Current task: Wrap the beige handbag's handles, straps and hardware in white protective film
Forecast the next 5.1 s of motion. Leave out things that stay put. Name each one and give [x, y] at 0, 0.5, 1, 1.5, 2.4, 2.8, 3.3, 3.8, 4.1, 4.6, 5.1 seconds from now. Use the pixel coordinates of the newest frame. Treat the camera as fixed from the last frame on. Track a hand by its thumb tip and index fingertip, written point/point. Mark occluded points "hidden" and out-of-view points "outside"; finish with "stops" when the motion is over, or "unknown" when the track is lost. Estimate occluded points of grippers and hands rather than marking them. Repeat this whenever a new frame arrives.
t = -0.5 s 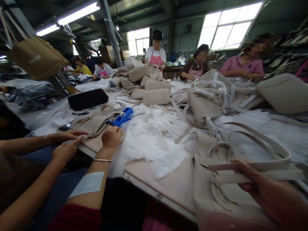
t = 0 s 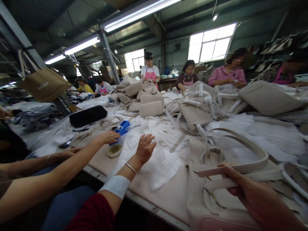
beige handbag strap: [243, 160] [247, 165] [241, 159] [237, 158] [239, 159] [236, 157] [235, 157] [235, 156] [236, 157] [235, 158] [233, 158]
white protective film strip: hidden hidden hidden hidden hidden hidden hidden hidden hidden [174, 136] [199, 143]
left hand: [154, 145]/[159, 144] [163, 159]/[164, 162] [172, 138]/[170, 135] [172, 140]/[170, 136] [170, 140]/[169, 136] [174, 141]/[172, 137] [174, 140]/[172, 136] [175, 140]/[174, 136] [175, 140]/[173, 137] [175, 135]/[175, 137] [200, 142]/[198, 145]
right hand: [224, 170]/[222, 168] [229, 167]/[224, 171] [227, 164]/[222, 165] [224, 162]/[218, 165] [226, 160]/[220, 163] [224, 159]/[218, 162] [224, 158]/[218, 161] [224, 159]/[217, 161] [225, 158]/[220, 162] [223, 158]/[216, 161] [218, 162]/[212, 158]

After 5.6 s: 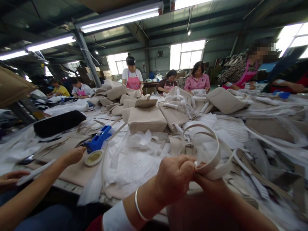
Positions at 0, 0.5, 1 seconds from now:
beige handbag strap: [209, 157] [262, 165] [215, 169]
white protective film strip: [197, 165] [196, 199] hidden
left hand: [195, 173]/[201, 175] [129, 208]/[131, 201] [154, 148]/[158, 147]
right hand: [188, 172]/[185, 166] [276, 171]/[272, 188] [207, 174]/[203, 174]

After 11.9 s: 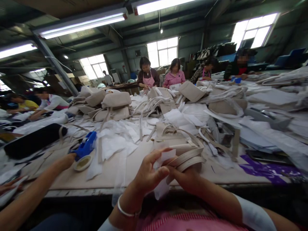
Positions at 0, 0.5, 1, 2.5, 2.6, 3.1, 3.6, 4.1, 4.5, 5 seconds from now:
beige handbag strap: [185, 158] [178, 166] [181, 137] [171, 142] [170, 146] [165, 144] [189, 147] [186, 146] [193, 140] [189, 143]
white protective film strip: [163, 172] [155, 176] [149, 181] [156, 174] [152, 179] [154, 176] [157, 174] stops
left hand: [170, 167]/[171, 153] [156, 160]/[159, 161] [154, 166]/[155, 171] [160, 166]/[161, 175] [161, 164]/[162, 174] [160, 162]/[163, 164] [148, 155]/[150, 147] [162, 158]/[164, 162] [165, 161]/[165, 166] [165, 162]/[164, 165]
right hand: [165, 167]/[160, 165] [158, 175]/[156, 178] [170, 140]/[170, 141] [160, 149]/[165, 156] [157, 159]/[159, 165] [160, 157]/[162, 165] [171, 151]/[173, 156] [173, 146]/[170, 152] [182, 137]/[180, 146] [176, 148]/[178, 153]

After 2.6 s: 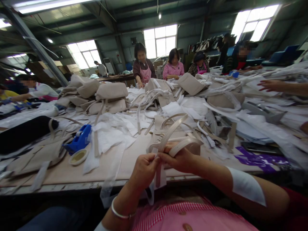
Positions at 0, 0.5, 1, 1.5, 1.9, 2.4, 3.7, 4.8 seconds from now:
beige handbag strap: [172, 138] [167, 136] [192, 139] [190, 138] [200, 131] [195, 135] [170, 145] [160, 146]
white protective film strip: [154, 172] [156, 169] [158, 166] [159, 164] [161, 166] [160, 165] [161, 169] [153, 177]
left hand: [162, 157]/[163, 166] [162, 154]/[165, 157] [148, 147]/[150, 140] [164, 150]/[165, 154] [167, 153]/[167, 159] [166, 154]/[166, 157] [161, 163]/[155, 155] [152, 161]/[154, 164]
right hand: [159, 152]/[161, 158] [162, 150]/[164, 157] [173, 143]/[175, 148] [176, 138]/[172, 145] [189, 129]/[184, 138] [181, 140]/[181, 146] [167, 138]/[164, 140] [151, 155]/[145, 154]

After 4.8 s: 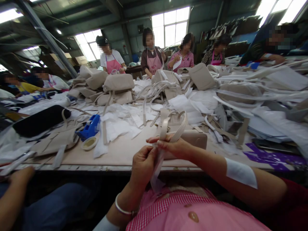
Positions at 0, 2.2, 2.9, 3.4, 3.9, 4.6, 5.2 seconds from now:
beige handbag strap: [166, 136] [171, 124] [168, 123] [169, 121] [170, 122] [171, 125] [175, 120]
white protective film strip: [158, 164] [168, 133] [165, 136] [166, 137] [166, 135] [168, 135] [170, 138]
left hand: [157, 149]/[159, 153] [173, 139]/[172, 142] [172, 131]/[172, 134] [172, 125]/[172, 128] [169, 130]/[174, 135] [171, 146]/[168, 149] [167, 141]/[165, 150]
right hand: [157, 143]/[150, 143] [174, 100]/[173, 101] [167, 110]/[169, 109] [166, 113]/[165, 111] [171, 106]/[172, 104] [171, 112]/[169, 111] [168, 116]/[169, 115]

